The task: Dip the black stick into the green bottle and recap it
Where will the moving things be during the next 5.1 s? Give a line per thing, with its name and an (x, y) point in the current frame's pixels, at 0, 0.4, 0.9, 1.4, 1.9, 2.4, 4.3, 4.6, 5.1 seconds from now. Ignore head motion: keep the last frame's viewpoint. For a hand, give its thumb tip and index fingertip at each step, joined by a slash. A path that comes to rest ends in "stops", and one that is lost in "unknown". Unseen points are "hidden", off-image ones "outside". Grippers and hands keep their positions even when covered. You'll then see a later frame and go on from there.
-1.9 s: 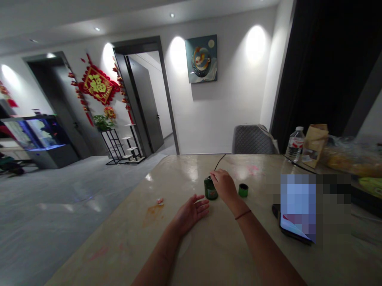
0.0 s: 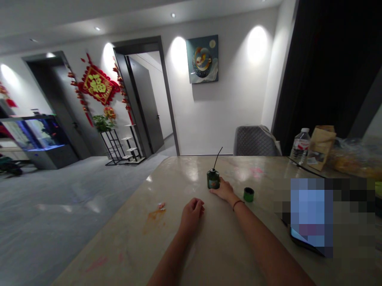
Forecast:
shiny green cap: (248, 195) (248, 195) (248, 195) (248, 195) hidden hidden hidden (211, 162) (211, 167)
thin black stick: (217, 158) (217, 157) (216, 157) (216, 157) (216, 157) (212, 157) (230, 202) stops
left hand: (202, 201)/(203, 206) (203, 202)/(204, 206) (205, 206)/(207, 205) (203, 208)/(208, 192) (203, 204)/(204, 206) (205, 206)/(202, 218) stops
right hand: (211, 190)/(216, 181) (209, 190)/(217, 180) (218, 202)/(223, 184) (245, 205)/(226, 190) (210, 174)/(215, 167) (209, 169)/(210, 170) unknown

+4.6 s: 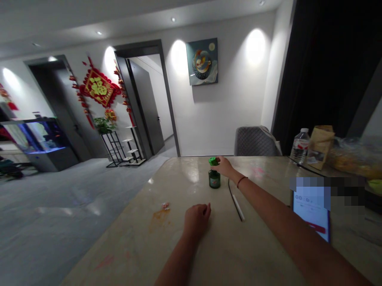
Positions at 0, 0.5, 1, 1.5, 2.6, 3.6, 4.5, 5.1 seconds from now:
dark green bottle: (215, 180) (214, 181) (213, 203) (214, 204) (213, 203) (213, 203) (215, 191) (215, 191)
shiny green cap: (214, 162) (214, 167) (213, 187) (214, 188) (213, 188) (213, 188) (214, 176) (214, 176)
left hand: (209, 205)/(207, 217) (209, 205)/(207, 217) (217, 215)/(210, 198) (218, 217)/(211, 204) (217, 215)/(209, 204) (217, 217)/(210, 201) (206, 204)/(204, 201) (195, 189)/(200, 213)
right hand: (212, 168)/(215, 161) (211, 174)/(213, 169) (212, 200)/(209, 191) (226, 181)/(216, 184) (227, 181)/(229, 192) (212, 202)/(214, 187) (233, 197)/(233, 197) (238, 185)/(243, 206)

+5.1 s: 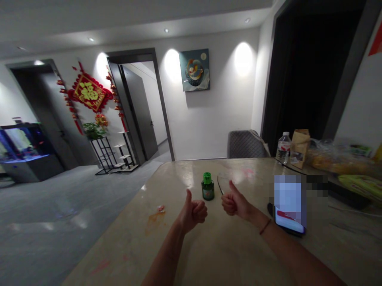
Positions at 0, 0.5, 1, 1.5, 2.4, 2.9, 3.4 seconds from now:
dark green bottle: (208, 191) (208, 191) (208, 191) (206, 191) (207, 192) (201, 198) (203, 193)
left hand: (189, 190)/(194, 211) (199, 190)/(203, 217) (191, 200)/(186, 192) (191, 200)/(188, 193) (192, 196)/(194, 195) (197, 190)/(207, 192) (195, 184)/(201, 182)
right hand: (228, 184)/(233, 203) (233, 183)/(236, 204) (205, 176)/(210, 169) (201, 182)/(205, 180) (200, 182)/(204, 180) (194, 188)/(198, 187) (197, 181)/(202, 178)

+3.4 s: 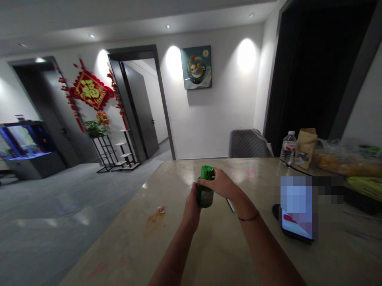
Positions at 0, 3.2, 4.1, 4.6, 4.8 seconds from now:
dark green bottle: (205, 195) (196, 186) (197, 186) (197, 188) (200, 192)
shiny green cap: (207, 172) (202, 177) (205, 174) (204, 176) (208, 181)
left hand: (197, 184)/(203, 183) (206, 189)/(182, 172) (209, 191)/(197, 180) (209, 192)/(200, 182) (209, 199)/(201, 186)
right hand: (198, 182)/(204, 179) (197, 188)/(198, 174) (198, 178)/(203, 176) (198, 183)/(200, 175) (201, 180)/(208, 175)

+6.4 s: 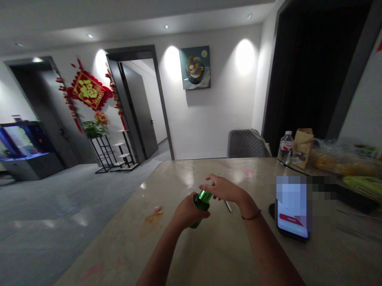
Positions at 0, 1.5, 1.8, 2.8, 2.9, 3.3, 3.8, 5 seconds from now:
dark green bottle: (199, 208) (203, 210) (203, 208) (201, 208) (201, 208) (197, 203) (190, 193) (196, 187)
shiny green cap: (205, 194) (226, 170) (229, 183) (244, 187) stops
left hand: (207, 215)/(201, 202) (213, 215)/(206, 204) (213, 214)/(206, 204) (210, 213)/(203, 203) (210, 212)/(203, 203) (208, 206)/(201, 198) (201, 190)/(193, 185) (200, 191)/(195, 183)
right hand: (200, 189)/(204, 181) (228, 170)/(227, 170) (225, 186)/(227, 181) (206, 194)/(205, 188) (205, 198)/(203, 189) (206, 196)/(204, 192) unknown

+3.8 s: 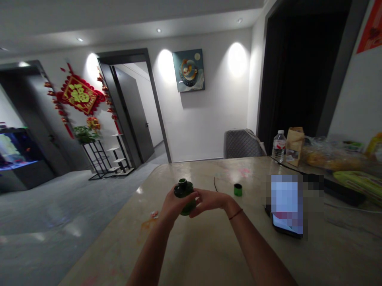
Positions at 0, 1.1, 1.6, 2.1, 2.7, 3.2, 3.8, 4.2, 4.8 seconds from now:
dark green bottle: (186, 196) (192, 190) (197, 198) (200, 202) stops
short white stick: (223, 204) (223, 204) (223, 204) (223, 204) (223, 204) (213, 193) (203, 182) (199, 184) (199, 190)
left hand: (196, 193)/(189, 188) (196, 194)/(191, 186) (201, 202)/(196, 191) (203, 207)/(198, 194) (204, 209)/(196, 196) (203, 215)/(197, 202) stops

